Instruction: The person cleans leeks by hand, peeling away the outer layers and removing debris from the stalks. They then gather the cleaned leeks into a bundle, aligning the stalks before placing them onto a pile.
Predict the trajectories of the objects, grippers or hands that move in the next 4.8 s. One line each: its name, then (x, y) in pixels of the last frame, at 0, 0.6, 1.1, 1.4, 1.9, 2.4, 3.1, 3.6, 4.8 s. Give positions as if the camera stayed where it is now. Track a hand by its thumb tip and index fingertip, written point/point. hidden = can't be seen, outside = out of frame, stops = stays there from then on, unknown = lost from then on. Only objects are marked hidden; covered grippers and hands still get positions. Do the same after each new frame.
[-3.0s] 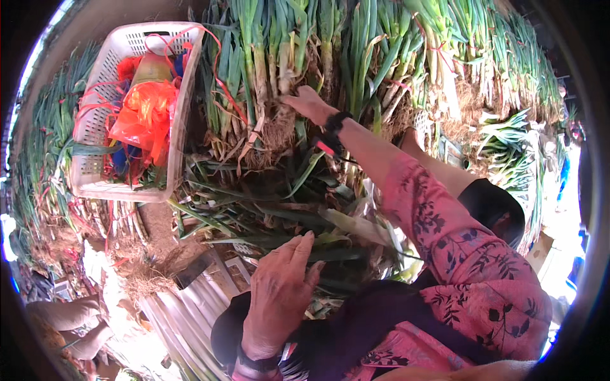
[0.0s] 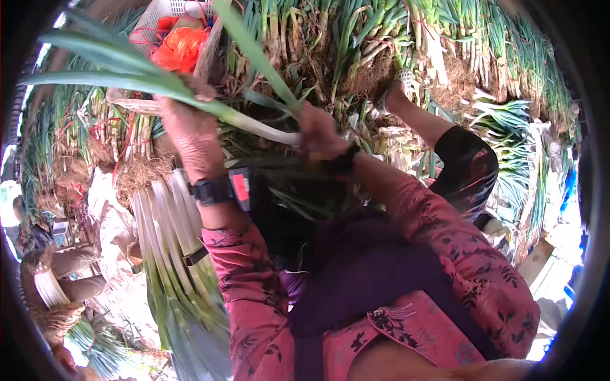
large leek with fanned green leaves: (214, 108) (188, 95) (215, 96) (212, 96) (161, 116) (191, 101) (171, 94) (136, 116) (126, 134)
left hand: (148, 84)/(174, 79) (159, 89)/(163, 81) (204, 57)/(214, 52) (203, 56)/(217, 53) (144, 85)/(180, 72) (175, 58)/(206, 52) (168, 77)/(175, 63) (108, 121)/(128, 103) (106, 139)/(123, 124)
right hand: (301, 125)/(305, 121) (272, 97)/(264, 82) (249, 83)/(241, 79) (250, 84)/(243, 78) (309, 127)/(298, 126) (267, 111)/(271, 105) (281, 93)/(271, 80) (353, 162)/(342, 152) (370, 178)/(362, 173)

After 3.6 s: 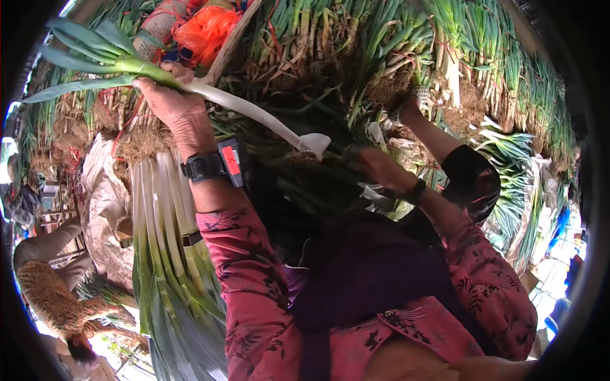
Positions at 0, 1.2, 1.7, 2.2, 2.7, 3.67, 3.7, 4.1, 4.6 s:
large leek with fanned green leaves: (167, 78) (149, 96) (193, 59) (65, 237) (119, 274) (133, 241) (133, 240) (133, 248) (133, 248)
left hand: (132, 79)/(158, 65) (123, 100)/(145, 88) (176, 90)/(137, 91) (70, 242)/(55, 210) (132, 296)/(110, 273) (180, 266)/(145, 250) (180, 265)/(144, 249) (189, 263)/(155, 242) (152, 260)/(128, 258)
right hand: (363, 167)/(355, 156) (377, 185)/(370, 179) (298, 109)/(305, 107) (180, 125)/(175, 108) (142, 160)/(135, 158) (143, 208)/(139, 196) (144, 208)/(142, 197) (156, 206)/(141, 194) (153, 205)/(141, 196)

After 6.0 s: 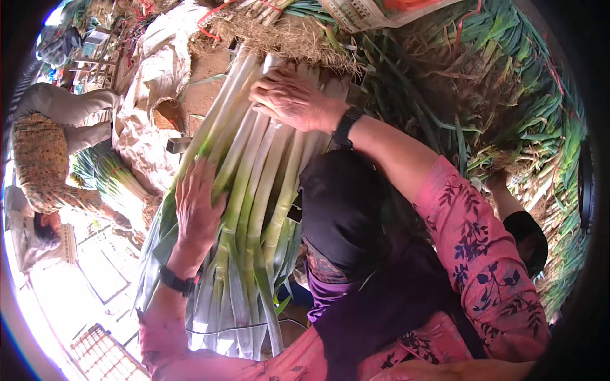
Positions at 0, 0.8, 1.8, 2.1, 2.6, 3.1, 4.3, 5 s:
peeled leek with thick white stalk: hidden hidden hidden hidden (255, 215) (256, 215) (259, 223) (240, 200)
left hand: (220, 192)/(212, 163) (246, 198)/(217, 157) (230, 197)/(224, 158) (235, 201)/(222, 157) (240, 212)/(242, 191) (240, 236)/(242, 207) (264, 235)/(246, 226) (240, 222)/(231, 202)
right hand: (259, 111)/(255, 97) (270, 59)/(262, 53) (250, 114)/(238, 97) (259, 107)/(251, 104) (275, 125)/(280, 120) (292, 107)/(288, 108) (299, 99)/(280, 101) (279, 83)/(263, 79)

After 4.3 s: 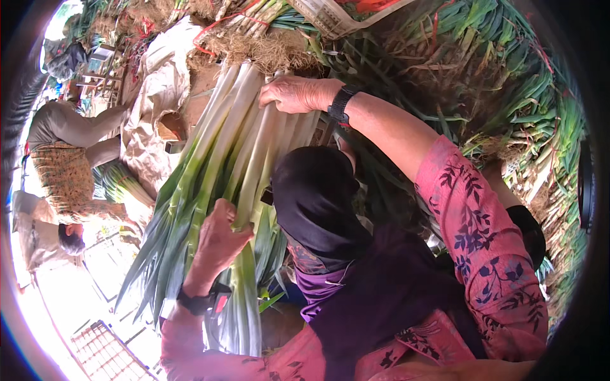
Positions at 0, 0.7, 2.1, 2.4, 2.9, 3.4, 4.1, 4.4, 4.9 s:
peeled leek with thick white stalk: (243, 214) (226, 194) (219, 178) (219, 178) hidden hidden hidden hidden hidden
left hand: (249, 227)/(232, 218) (228, 216)/(220, 196) (243, 219)/(218, 190) (239, 220)/(203, 191) (257, 222)/(214, 193) (251, 215)/(210, 179) (220, 207)/(186, 174) (212, 197)/(189, 157) (467, 118)/(469, 96)
right hand: (279, 103)/(263, 107) (260, 90)/(246, 88) (216, 140)/(213, 132) (226, 124)/(223, 116) (240, 110)/(240, 105) (238, 116)/(224, 102) (341, 115)/(334, 105) (424, 189)/(423, 186) (465, 145)/(458, 142)

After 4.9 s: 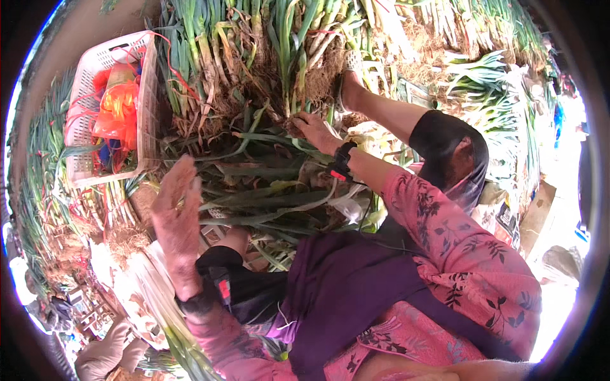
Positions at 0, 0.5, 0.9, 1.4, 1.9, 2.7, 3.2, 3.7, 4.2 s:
slender leek with long white stalk: hidden hidden hidden (230, 93) (207, 141) (173, 169) (166, 164) (176, 188) (155, 202)
left hand: (196, 182)/(185, 160) (223, 192)/(209, 164) (226, 201)/(212, 177) (226, 154)/(217, 137) (166, 140)/(167, 125) (123, 165)/(127, 151) (115, 168)/(123, 149) (96, 192)/(122, 136) (78, 230)/(87, 172)
right hand: (293, 118)/(289, 122) (243, 71)/(242, 70) (223, 77)/(222, 74) (250, 133)/(250, 141) (280, 193)/(278, 187) (200, 171)/(193, 156) (248, 101)/(236, 111) (254, 169)/(251, 156) (283, 156)/(282, 152)

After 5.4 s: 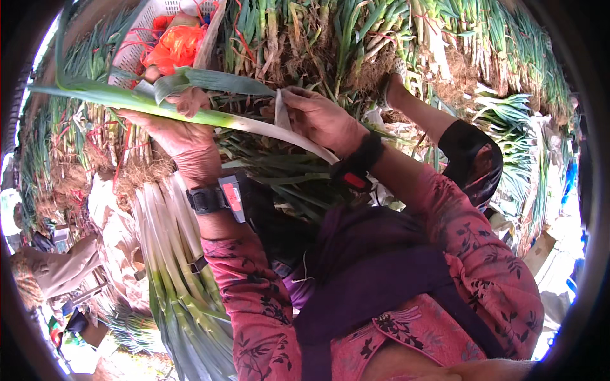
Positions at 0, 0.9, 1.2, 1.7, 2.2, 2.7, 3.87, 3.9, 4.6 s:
slender leek with long white stalk: (210, 117) (194, 110) (222, 93) (181, 124) (193, 107) (179, 115) hidden hidden (179, 281)
left hand: (114, 116)/(149, 72) (109, 128)/(138, 95) (174, 73)/(201, 72) (110, 139)/(133, 118) (108, 129)/(134, 101) (113, 145)/(126, 121) unknown
right hand: (289, 91)/(278, 97) (381, 113)/(377, 99) (239, 100)/(237, 84) (386, 106)/(387, 102) (269, 64)/(272, 72) (359, 119)/(355, 96) (337, 133)/(328, 111) (339, 132)/(329, 111) (331, 141)/(326, 133)

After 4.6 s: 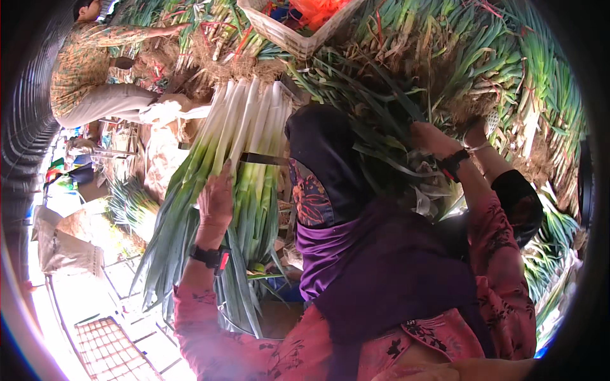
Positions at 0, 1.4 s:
left hand: (229, 181)/(227, 161) (346, 116)/(352, 95)
right hand: (411, 140)/(411, 132) (406, 156)/(409, 154)

